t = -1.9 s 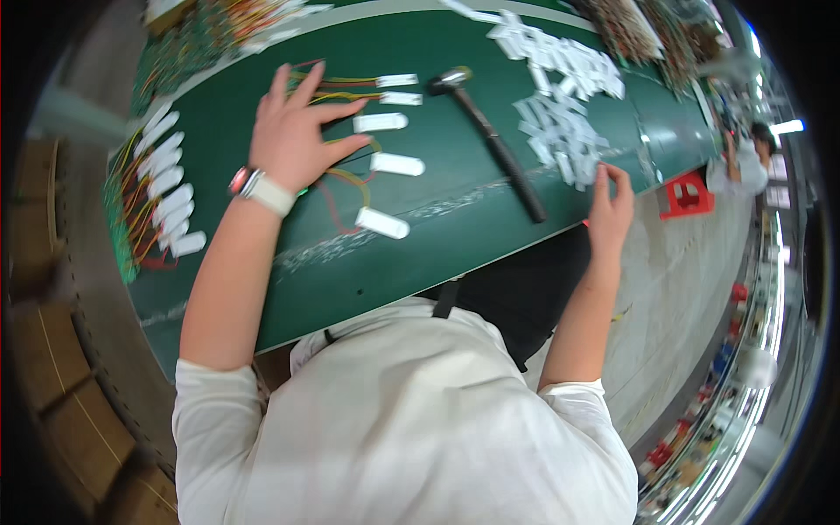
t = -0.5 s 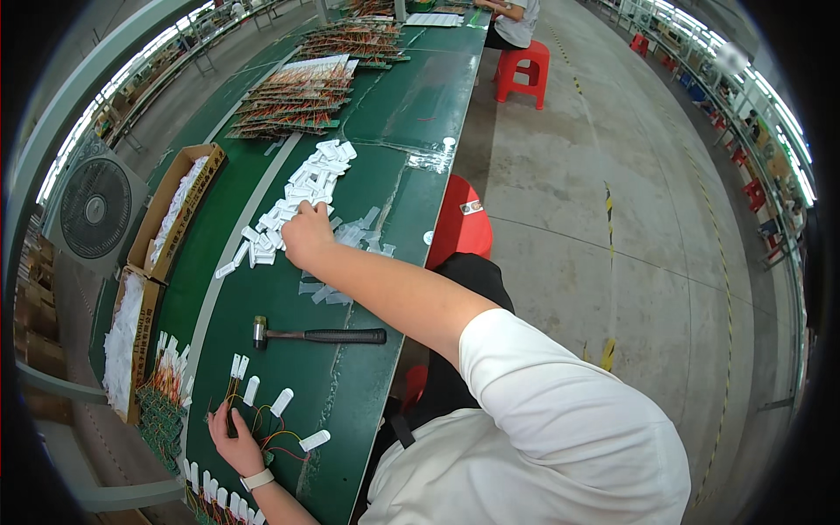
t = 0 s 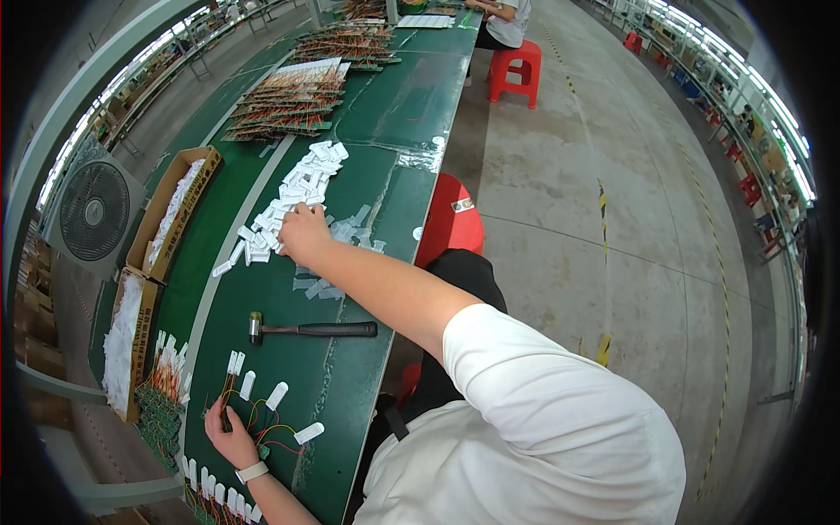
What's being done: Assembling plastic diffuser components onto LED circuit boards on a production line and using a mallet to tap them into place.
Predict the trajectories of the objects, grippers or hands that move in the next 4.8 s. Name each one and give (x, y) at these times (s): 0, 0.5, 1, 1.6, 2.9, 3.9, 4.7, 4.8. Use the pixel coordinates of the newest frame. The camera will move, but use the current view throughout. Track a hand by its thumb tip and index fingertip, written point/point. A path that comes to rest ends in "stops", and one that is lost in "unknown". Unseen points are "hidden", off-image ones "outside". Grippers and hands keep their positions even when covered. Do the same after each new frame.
white plastic housing: hidden (300, 252) (312, 347) (312, 336) (315, 341) (314, 342) (304, 347) (294, 350)
left hand: (228, 409)/(219, 397) (231, 413)/(214, 395) (227, 410)/(213, 389) (229, 406)/(216, 391) (207, 406)/(209, 412) (229, 405)/(222, 395) (220, 408)/(215, 408) (226, 406)/(220, 403)
right hand: (283, 254)/(287, 241) (296, 266)/(294, 251) (318, 354)/(313, 342) (315, 343)/(308, 330) (323, 347)/(316, 335) (322, 347)/(317, 336) (314, 352)/(304, 342) (304, 356)/(293, 347)

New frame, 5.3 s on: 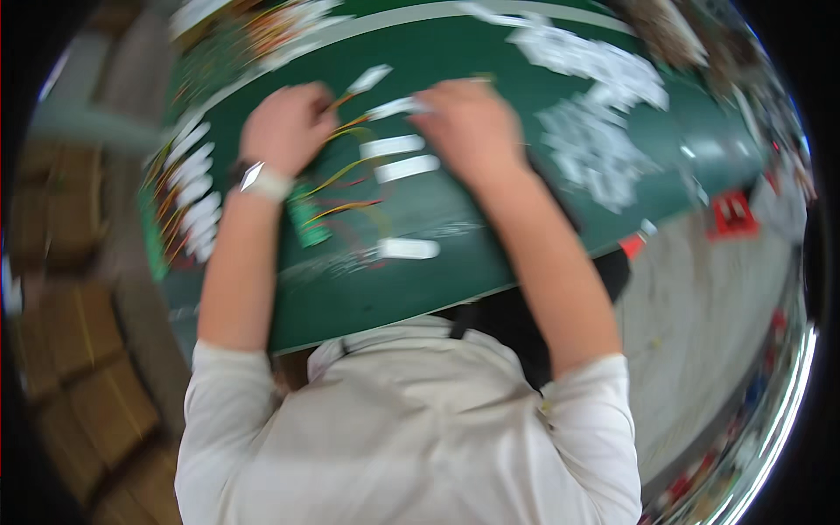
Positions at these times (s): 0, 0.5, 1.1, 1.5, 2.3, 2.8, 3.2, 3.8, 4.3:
green circuit board with wired LED modules: (297, 190) (303, 206) (298, 193) stops
white plastic housing: (415, 105) (428, 97) (431, 103) (404, 114) (394, 114) (399, 114) (404, 112) (428, 96) (394, 100)
left hand: (324, 114)/(320, 106) (340, 122)/(338, 110) (349, 124)/(342, 124) (359, 116)/(349, 115) (365, 120)/(356, 112) (357, 118)/(356, 112) (345, 110)/(343, 102) (350, 112)/(342, 112) (351, 105)/(343, 105)
right hand: (419, 118)/(423, 105) (423, 107)/(420, 81) (435, 109)/(429, 83) (413, 120)/(400, 88) (413, 123)/(399, 113) (409, 118)/(399, 106) (413, 118)/(401, 103) (439, 102)/(425, 72) (411, 101)/(391, 63)

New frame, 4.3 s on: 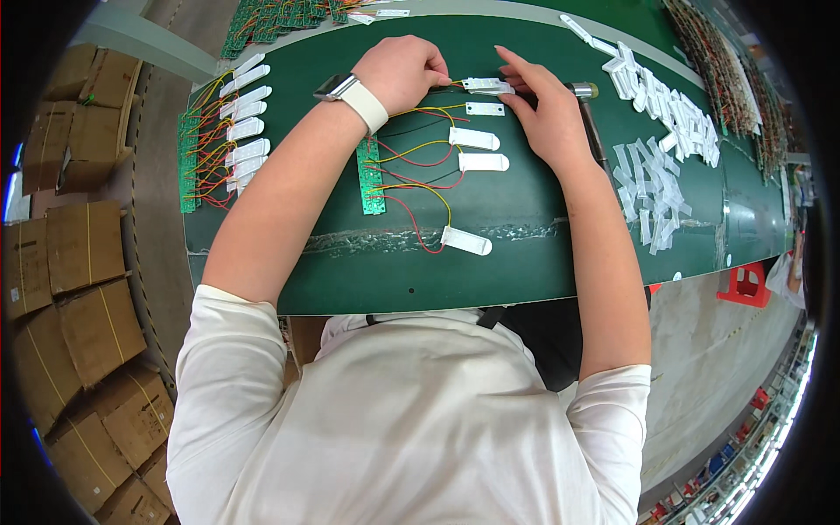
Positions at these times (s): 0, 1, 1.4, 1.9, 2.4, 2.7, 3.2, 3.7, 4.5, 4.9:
white plastic housing: (490, 87) (484, 85) (480, 84) (477, 82) stops
left hand: (444, 78)/(434, 74) (451, 71)/(439, 68) (451, 77)/(451, 73) (446, 83)/(445, 76) (453, 84)/(459, 61) (454, 81)/(459, 67) (463, 90)/(471, 65) (454, 92)/(471, 66) (465, 89)/(470, 68) (459, 95)/(460, 64)
right hand: (506, 93)/(498, 51) (493, 94)/(491, 83) (492, 91)/(490, 80) (500, 99)/(482, 83) stops

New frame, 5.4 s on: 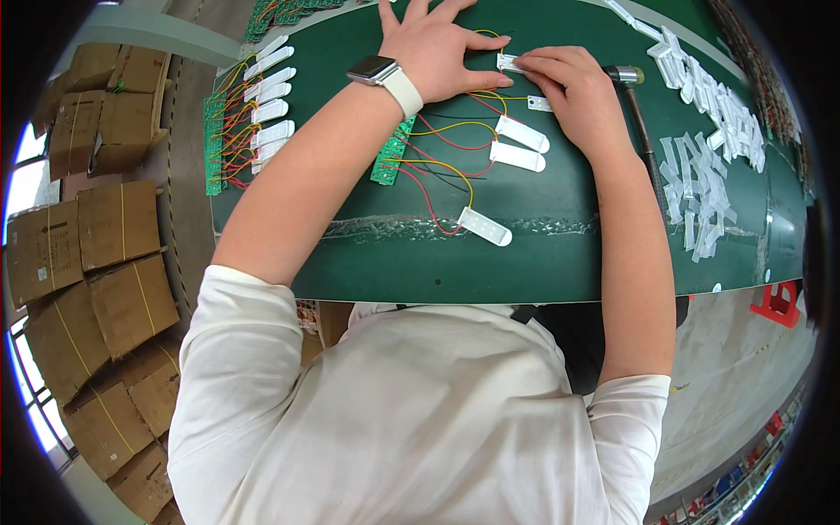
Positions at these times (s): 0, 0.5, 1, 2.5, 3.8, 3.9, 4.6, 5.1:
translucent plastic diffuser: hidden hidden (689, 155) (526, 66) stops
black-handled mallet: (647, 147) (647, 147) (647, 147) (647, 147) (590, 106) (585, 107) (619, 104) (599, 110)
left hand: (504, 81)/(498, 40) (486, 78)/(496, 35) (489, 83)/(493, 38) (513, 86)/(511, 44) unknown
right hand: (533, 74)/(523, 59) (701, 139)/(703, 131) (687, 154)/(695, 149) (532, 77)/(538, 63) (575, 100)/(571, 111) (573, 97)/(571, 109) (604, 90)/(601, 98) (593, 101)/(592, 117)

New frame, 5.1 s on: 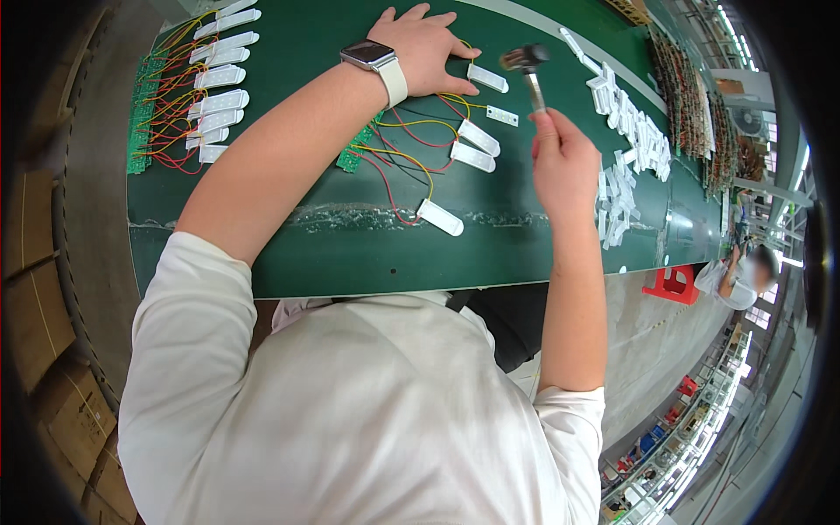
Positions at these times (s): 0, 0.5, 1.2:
green circuit board with wired LED modules: (367, 127) (367, 127) (408, 82)
black-handled mallet: (545, 125) (565, 169) (538, 174)
left hand: (471, 94)/(472, 53) (443, 26)/outside (364, 86)/(345, 98)
right hand: (542, 117)/(534, 128) (558, 170)/(567, 165) (609, 211)/(611, 192)

